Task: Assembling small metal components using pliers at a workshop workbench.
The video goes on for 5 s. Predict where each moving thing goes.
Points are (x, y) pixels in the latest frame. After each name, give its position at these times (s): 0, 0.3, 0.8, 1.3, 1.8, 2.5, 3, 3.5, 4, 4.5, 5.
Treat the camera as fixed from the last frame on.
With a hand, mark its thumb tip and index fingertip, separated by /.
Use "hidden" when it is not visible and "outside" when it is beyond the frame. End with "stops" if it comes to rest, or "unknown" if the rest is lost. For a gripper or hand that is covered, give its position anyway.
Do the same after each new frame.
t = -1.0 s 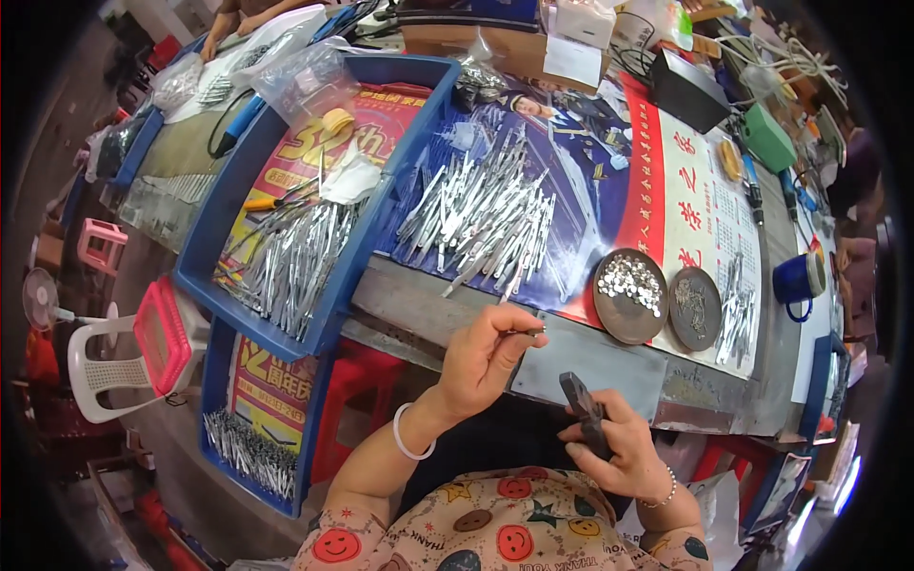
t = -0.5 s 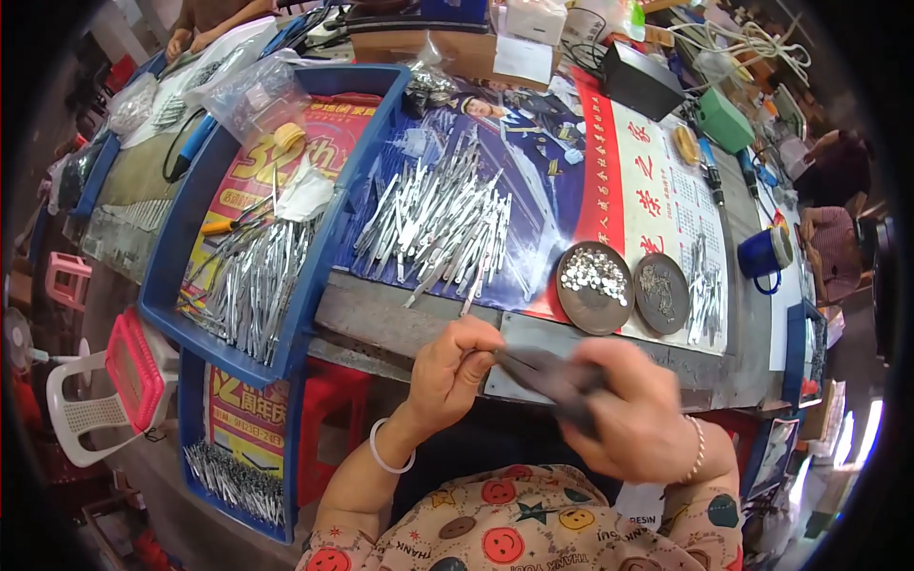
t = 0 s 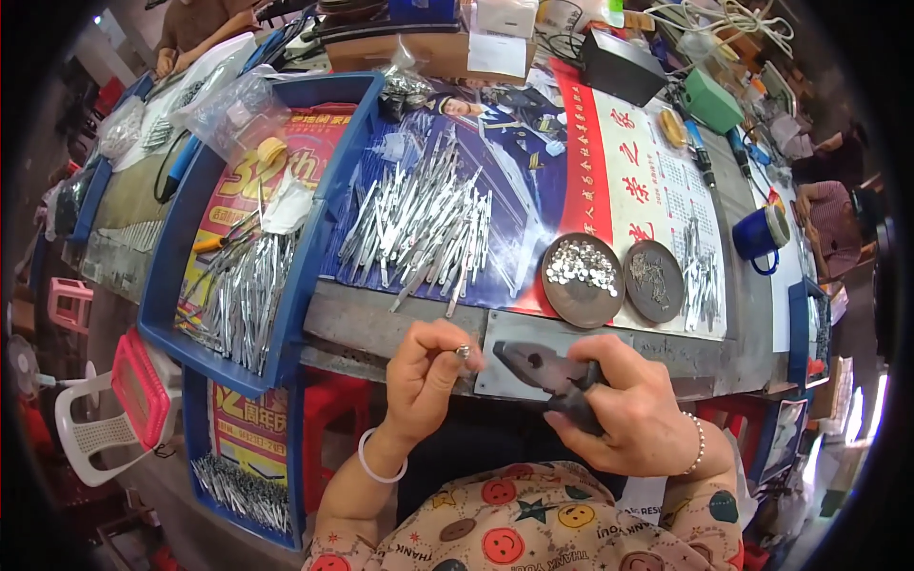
dark pliers: (557, 378) (538, 418) (542, 432) (539, 436) (535, 430) (535, 445) (505, 457) (501, 460) (534, 459) (529, 446) (509, 451)
thin silver metal strip: (463, 353) (475, 375) (499, 405) (488, 396) (493, 402) (470, 408) (222, 497) hidden hidden hidden hidden
left hand: (464, 358)/(466, 349) (465, 384)/(470, 385) (488, 413)/(491, 415) (481, 405)/(482, 407) (484, 409)/(485, 413) (454, 419)/(455, 420) (233, 499)/(234, 500) (232, 476)/(229, 470) (471, 300)/(474, 288) (474, 236)/(461, 228) (464, 228)/(459, 221)
right hand: (556, 425)/(572, 400) (554, 464)/(567, 437) (559, 475)/(576, 449) (553, 501)/(559, 471) (552, 474)/(560, 443) (558, 505)/(532, 485) (531, 494)/(539, 475) (530, 497)/(533, 478) (551, 498)/(545, 481) (548, 483)/(543, 468) (530, 486)/(525, 471)

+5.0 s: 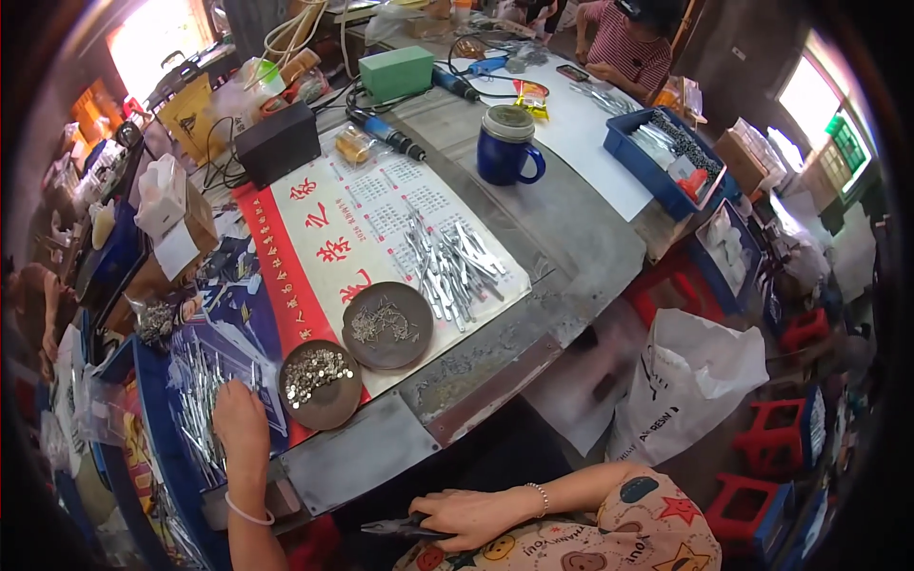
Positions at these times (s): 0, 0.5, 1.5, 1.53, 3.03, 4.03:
dark pliers: (404, 528) (398, 528) (340, 476) (336, 475) (374, 511) (375, 511)
thin silver metal strip: hidden (240, 496) (278, 491) (280, 492) (310, 517) (314, 511)
left hand: (251, 396)/(243, 396) (236, 486)/(222, 467) (279, 493)/(275, 484) (280, 494)/(277, 486) (303, 524)/(312, 524) (310, 517)/(318, 520)
right hand: (443, 544)/(437, 531) (432, 548)/(430, 535) (363, 515)/(368, 494) (357, 512)/(362, 491) (417, 533)/(407, 512) (417, 537)/(409, 517)

